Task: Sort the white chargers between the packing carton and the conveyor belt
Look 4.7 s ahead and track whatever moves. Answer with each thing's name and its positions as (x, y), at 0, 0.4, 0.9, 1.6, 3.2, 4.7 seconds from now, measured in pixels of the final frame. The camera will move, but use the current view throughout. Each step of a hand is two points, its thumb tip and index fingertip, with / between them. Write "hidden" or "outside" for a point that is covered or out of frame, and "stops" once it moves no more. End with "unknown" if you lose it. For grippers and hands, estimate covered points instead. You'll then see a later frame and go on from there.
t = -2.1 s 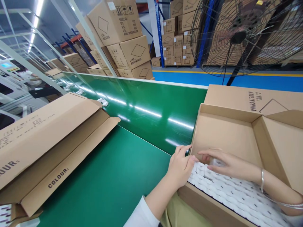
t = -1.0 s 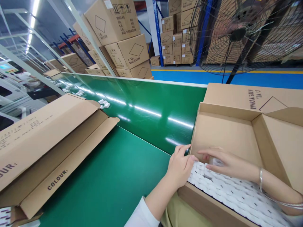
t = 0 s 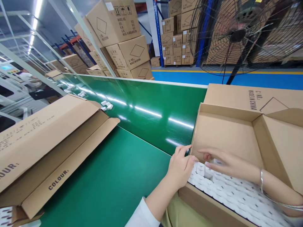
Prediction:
left hand: (192, 156)/(201, 161) (192, 157)/(200, 160) (192, 157)/(201, 161) (192, 157)/(200, 161) (191, 157)/(200, 161) (187, 153)/(190, 147)
right hand: (206, 166)/(198, 155) (206, 169)/(196, 157) (205, 166)/(195, 151) (205, 165)/(196, 153) (203, 165)/(198, 160) (191, 164)/(196, 167)

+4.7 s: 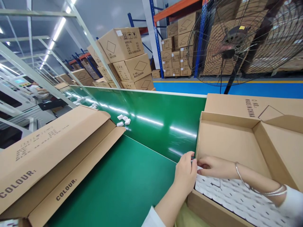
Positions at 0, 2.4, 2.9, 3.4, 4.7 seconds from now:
pair of white chargers: (125, 118) (130, 120) (129, 121) (138, 134) (214, 151)
white USB charger: hidden (130, 129) (130, 129) (130, 129) (138, 132)
right hand: (198, 170)/(203, 175) (135, 122)/(136, 118) (131, 124)/(131, 121) (187, 140)/(179, 134) (207, 163)/(204, 164)

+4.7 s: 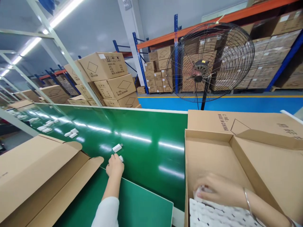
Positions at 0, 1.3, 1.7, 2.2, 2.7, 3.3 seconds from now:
white USB charger: (121, 159) (191, 179) hidden hidden hidden hidden
white USB charger: (117, 148) (117, 148) (117, 148) (117, 148) (128, 152) (187, 184)
left hand: (118, 162)/(119, 158) (195, 188)/(196, 178) (193, 189)/(198, 176) (158, 154)/(160, 151) (128, 157)/(131, 155) (197, 208)/(202, 195)
right hand: (198, 194)/(196, 196) (197, 166)/(188, 181) (197, 163)/(189, 173) unknown

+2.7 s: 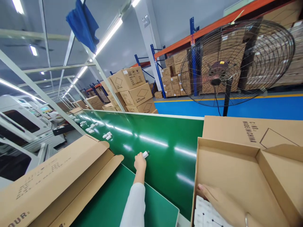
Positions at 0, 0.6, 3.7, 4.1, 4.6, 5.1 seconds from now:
white USB charger: (145, 154) (202, 199) hidden hidden hidden hidden
left hand: (142, 159)/(145, 157) (194, 215)/(198, 203) (167, 201)/(178, 208) stops
right hand: (199, 186)/(199, 199) (199, 208)/(188, 184) outside outside outside outside/(267, 224)

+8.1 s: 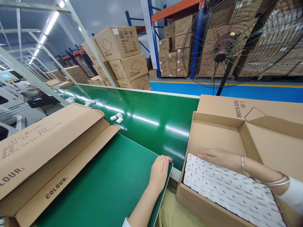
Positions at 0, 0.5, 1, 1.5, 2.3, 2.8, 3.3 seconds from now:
right hand: (198, 155)/(202, 165) (195, 152)/(202, 163) (194, 155)/(201, 163) (199, 169)/(199, 160) (199, 169)/(200, 160) (190, 152)/(193, 162) unknown

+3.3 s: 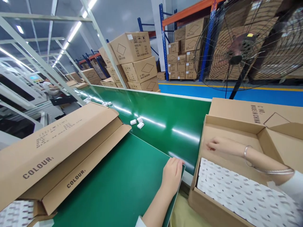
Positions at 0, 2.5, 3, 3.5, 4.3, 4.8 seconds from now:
bunch of three white chargers: (138, 122) (129, 125) (142, 128) (151, 131) (151, 136) (236, 182)

